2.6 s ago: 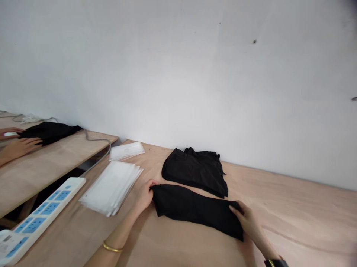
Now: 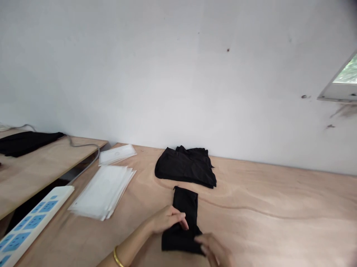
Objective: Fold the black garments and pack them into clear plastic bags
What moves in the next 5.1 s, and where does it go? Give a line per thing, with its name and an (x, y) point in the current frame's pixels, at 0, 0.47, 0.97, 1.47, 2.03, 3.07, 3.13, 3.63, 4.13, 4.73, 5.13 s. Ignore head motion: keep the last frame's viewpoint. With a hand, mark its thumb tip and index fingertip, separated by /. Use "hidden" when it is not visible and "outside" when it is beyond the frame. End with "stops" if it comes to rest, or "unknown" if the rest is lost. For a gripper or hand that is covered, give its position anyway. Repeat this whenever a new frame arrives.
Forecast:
black garment: (184, 222) (186, 208) (188, 213) (184, 213) (190, 206) (186, 207) (186, 211) (191, 202) (186, 205) (177, 204) (175, 205)
clear plastic bag with logo: (102, 191) (102, 191) (102, 191) (102, 191) (102, 191) (155, 197) (159, 198) (163, 204) (173, 205) (170, 203) (168, 203)
left hand: (185, 211)/(190, 225) (183, 199)/(186, 197) (180, 192)/(182, 190) unknown
right hand: (205, 233)/(196, 228) (199, 209)/(205, 199) (202, 218)/(200, 204) (182, 215)/(186, 197) (206, 199)/(193, 198) (189, 200)/(186, 195) (186, 205)/(185, 198) (191, 195)/(189, 190) (181, 192)/(181, 200) (180, 233)/(185, 245) (178, 226)/(183, 238)

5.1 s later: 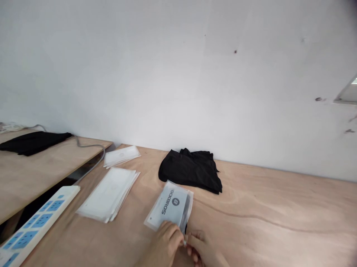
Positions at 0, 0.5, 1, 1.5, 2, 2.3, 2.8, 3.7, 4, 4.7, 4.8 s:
black garment: (178, 211) (180, 211) (176, 214) (181, 222) (187, 212) (187, 211) (190, 212) hidden hidden hidden hidden
clear plastic bag with logo: (171, 208) (174, 209) (171, 215) (176, 223) (186, 212) (188, 209) (189, 211) (253, 188) stops
black garment: (190, 170) (190, 170) (190, 170) (190, 170) (190, 170) (190, 170) (190, 170) (191, 170) (191, 170) (182, 219) (181, 218)
left hand: (180, 238)/(179, 247) (186, 245)/(187, 252) (179, 244)/(186, 253) (189, 261)/outside (163, 213)/(171, 209) (193, 222)/(186, 194) (192, 227)/(185, 196) (169, 174)/(174, 170) (163, 177)/(169, 181) (174, 190)/(175, 183) (175, 186)/(175, 183)
right hand: (182, 234)/(187, 247) (185, 231)/(191, 247) (190, 226)/(190, 240) (194, 222)/(200, 215) (207, 211)/(209, 199) (183, 210)/(184, 194) (200, 201)/(200, 194) (217, 186)/(214, 186) (223, 189)/(221, 194) (209, 190)/(205, 187) (209, 186)/(205, 186)

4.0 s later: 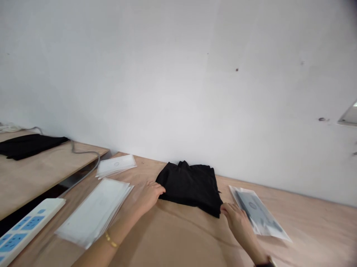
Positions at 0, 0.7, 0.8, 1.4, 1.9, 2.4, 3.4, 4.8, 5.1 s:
black garment: (190, 188) (177, 251) (176, 249) (179, 255) (180, 256) (191, 234) (181, 224) (201, 229) (205, 232)
left hand: (159, 195)/(165, 199) (170, 211)/(171, 202) (172, 206)/(172, 202) (157, 227)/(173, 230) (178, 226)/(176, 216) (170, 214)/(172, 212) (153, 210)/(151, 208) (172, 245)/(184, 236) (173, 245)/(182, 242)
right hand: (226, 214)/(223, 219) (210, 214)/(205, 209) (210, 209)/(206, 208) (223, 233)/(212, 236) (215, 224)/(212, 222) (226, 223)/(222, 224) (204, 215)/(207, 200) (191, 209)/(191, 212) (182, 248)/(181, 227)

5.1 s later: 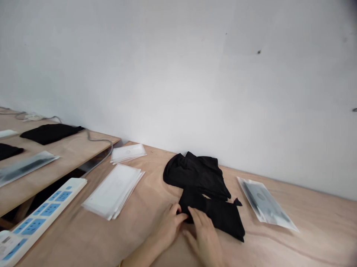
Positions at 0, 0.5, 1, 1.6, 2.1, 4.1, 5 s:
black garment: (212, 214) (197, 224) (201, 215) (195, 212) (200, 217) (196, 218) (191, 227)
clear plastic bag with logo: (113, 191) (113, 191) (113, 191) (113, 191) (113, 191) (184, 216) (187, 230)
left hand: (181, 222)/(190, 221) (186, 208)/(191, 224) (191, 198)/(192, 205) (187, 192)/(185, 192) (198, 199)/(192, 194) (196, 223)/(192, 226) outside
right hand: (190, 225)/(189, 209) (209, 234)/(198, 232) (210, 210)/(213, 209) (189, 215)/(194, 199) (213, 207)/(203, 200) (196, 205)/(197, 215) (207, 216)/(209, 228)

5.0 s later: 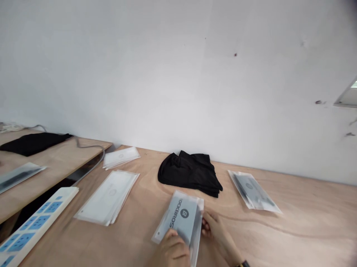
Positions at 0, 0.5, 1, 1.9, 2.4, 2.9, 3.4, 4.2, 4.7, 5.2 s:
clear plastic bag with logo: (181, 222) (182, 212) (181, 212) (259, 190) stops
black garment: (190, 173) (190, 173) (190, 173) (190, 173) (189, 171) (186, 209) (180, 225) (183, 226) (183, 229) (184, 224)
left hand: (190, 258)/(187, 265) (180, 221)/(181, 197) (184, 223)/(183, 197) (165, 195)/(168, 189) (171, 177)/(173, 180) (165, 206)/(170, 202) (173, 198)/(173, 190) (167, 194)/(174, 197) (174, 196)/(183, 194) (174, 196)/(174, 193)
right hand: (200, 209)/(204, 220) (187, 215)/(188, 199) (181, 217)/(180, 200) (264, 199)/(269, 206) (215, 183)/(211, 183) (207, 211)/(201, 207) (209, 197)/(205, 191) (215, 197)/(209, 200) (206, 202)/(201, 199) (214, 203)/(212, 200)

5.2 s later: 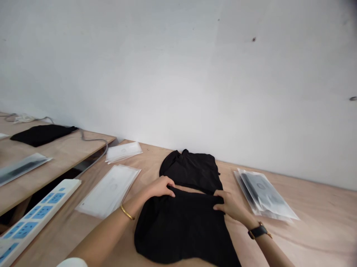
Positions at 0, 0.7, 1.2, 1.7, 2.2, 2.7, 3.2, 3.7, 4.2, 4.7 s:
black garment: (184, 226) (191, 232) (186, 213) (182, 214) (187, 233) (195, 220) (193, 219) (187, 239) (196, 232) (194, 229)
left hand: (175, 195)/(175, 191) (164, 224)/(167, 213) (161, 220)/(157, 217) (162, 223)/(159, 217) (182, 224)/(188, 239) (187, 219)/(192, 212) (183, 208)/(186, 210) (192, 222)/(193, 231) (186, 209)/(184, 209) (187, 206)/(184, 204)
right hand: (217, 205)/(215, 201) (227, 223)/(223, 210) (216, 175)/(219, 175) (174, 255)/(165, 239) outside/(180, 266) (207, 213)/(204, 206) unknown

